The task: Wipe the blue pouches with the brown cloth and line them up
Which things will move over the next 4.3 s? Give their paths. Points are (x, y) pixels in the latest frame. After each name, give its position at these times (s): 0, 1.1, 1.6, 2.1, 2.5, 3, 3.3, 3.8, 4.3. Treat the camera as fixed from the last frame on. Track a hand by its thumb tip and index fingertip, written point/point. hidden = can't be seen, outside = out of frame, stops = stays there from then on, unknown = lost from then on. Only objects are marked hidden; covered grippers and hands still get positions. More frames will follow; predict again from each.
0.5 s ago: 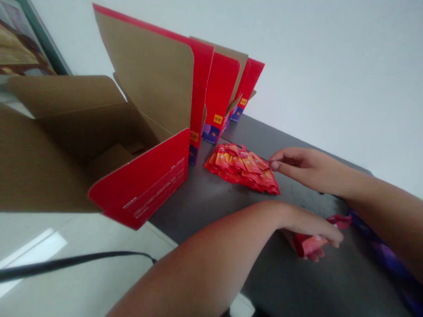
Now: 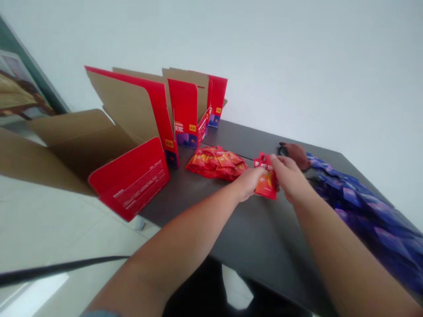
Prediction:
red pouch: (265, 176) (231, 151) (214, 152) (219, 159) (219, 159) (219, 159) hidden hidden hidden
red pouch: hidden (263, 190) (264, 186) (266, 182) (267, 179) (257, 149) (228, 151) (253, 145) (237, 155)
left hand: (279, 170)/(278, 172) (274, 178)/(272, 178) unknown
right hand: (269, 153)/(265, 155) (226, 145)/(235, 147) (218, 150)/(223, 143) (252, 148)/(256, 139) (259, 175)/(257, 179) (254, 143)/(259, 150) (229, 145)/(232, 145) (254, 140)/(260, 141) (237, 148)/(242, 145)

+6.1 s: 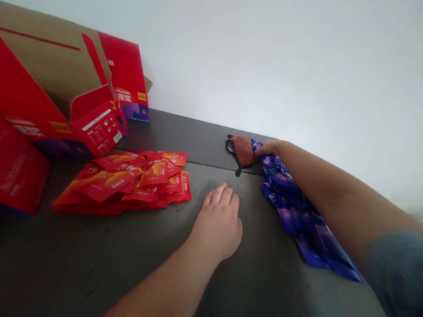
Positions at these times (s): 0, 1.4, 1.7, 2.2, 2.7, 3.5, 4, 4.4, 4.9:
pile of red pouches: (126, 182) (126, 182) (126, 182) (126, 182) (126, 182) (126, 182) (132, 185) (130, 185) (115, 190)
small stack of blue pouches: (258, 148) (237, 202) (234, 201) (232, 215) (222, 237) (202, 282) stops
blue pouch: hidden hidden hidden (326, 199) (243, 264) (241, 297) stops
left hand: (236, 211)/(239, 198) (255, 227)/(257, 211) (249, 221)/(248, 204) (244, 214)/(242, 202) unknown
right hand: (253, 150)/(255, 149) (244, 220)/(239, 210) (289, 207)/(286, 186) (321, 207)/(332, 186) (235, 287)/(251, 220) (203, 302)/(201, 222) unknown

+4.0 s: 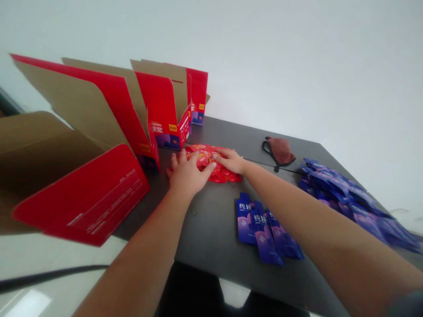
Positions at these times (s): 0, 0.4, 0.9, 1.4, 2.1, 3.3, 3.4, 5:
small stack of blue pouches: (254, 229) (254, 229) (254, 229) (263, 205) (265, 194) (265, 201) (265, 201) (266, 219)
blue pouch: (286, 239) (286, 239) (286, 239) (279, 212) hidden hidden hidden hidden
left hand: (213, 162)/(198, 152) (205, 166)/(197, 155) (216, 179)/(207, 161) (272, 231)/(264, 194) (273, 217)/(272, 186) (278, 233)/(278, 207) (279, 232)/(276, 203) (281, 259)/(281, 225)

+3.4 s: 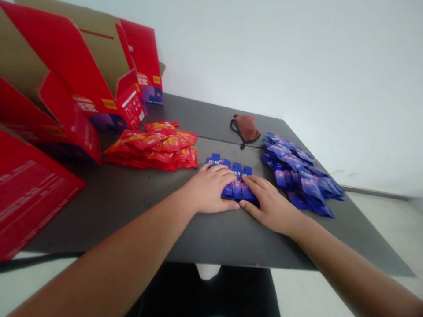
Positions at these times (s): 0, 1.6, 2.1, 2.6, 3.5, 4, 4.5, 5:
small stack of blue pouches: (228, 179) (227, 196) (227, 196) (227, 196) (219, 199) (217, 197) (214, 196) (214, 193)
left hand: (239, 206)/(239, 179) (239, 230)/(242, 198) (239, 227)/(241, 198) (239, 222)/(235, 191) (221, 221)/(213, 175) (219, 222)/(212, 178) (212, 222)/(209, 178) (218, 213)/(221, 189)
right hand: (240, 203)/(239, 178) (327, 158)/(326, 151) (305, 162)/(304, 161) unknown

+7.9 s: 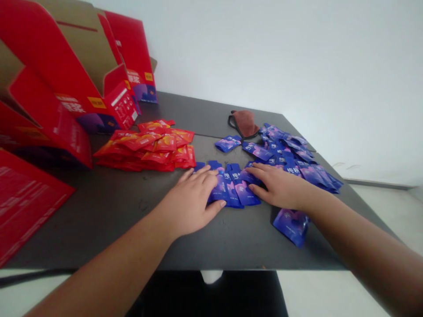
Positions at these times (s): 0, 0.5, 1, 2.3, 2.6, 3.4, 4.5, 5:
blue pouch: (251, 179) (252, 181) (242, 177) hidden hidden hidden hidden hidden
bunch of blue pouches: hidden hidden hidden hidden hidden (283, 133) hidden (268, 133)
left hand: (223, 201)/(222, 181) (228, 206)/(230, 181) (227, 210)/(229, 177) (232, 214)/(235, 189) (231, 215)/(231, 181) (222, 212)/(239, 187) (225, 205)/(231, 184) (225, 203)/(229, 186)
right hand: (250, 185)/(245, 170) (259, 184)/(244, 173) (252, 189)/(248, 188) (250, 200)/(236, 181) (240, 216)/(229, 177) (301, 132)/(299, 123) unknown

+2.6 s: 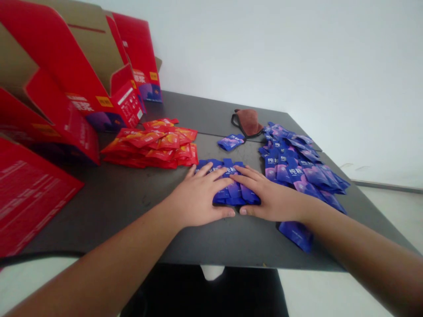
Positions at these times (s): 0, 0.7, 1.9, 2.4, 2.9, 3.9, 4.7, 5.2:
bunch of blue pouches: hidden (286, 131) hidden (272, 132) (267, 136) (245, 159) (222, 161) (234, 155)
blue pouch: hidden hidden hidden hidden hidden (189, 159) (198, 172) (206, 172)
left hand: (232, 213)/(233, 179) (223, 210)/(241, 185) (226, 202)/(232, 182) (226, 201)/(231, 184) (231, 198)/(233, 175) (190, 167)/(189, 163) (195, 179)/(209, 169) (197, 182)/(214, 171)
right hand: (241, 214)/(231, 175) (305, 131)/(304, 121) unknown

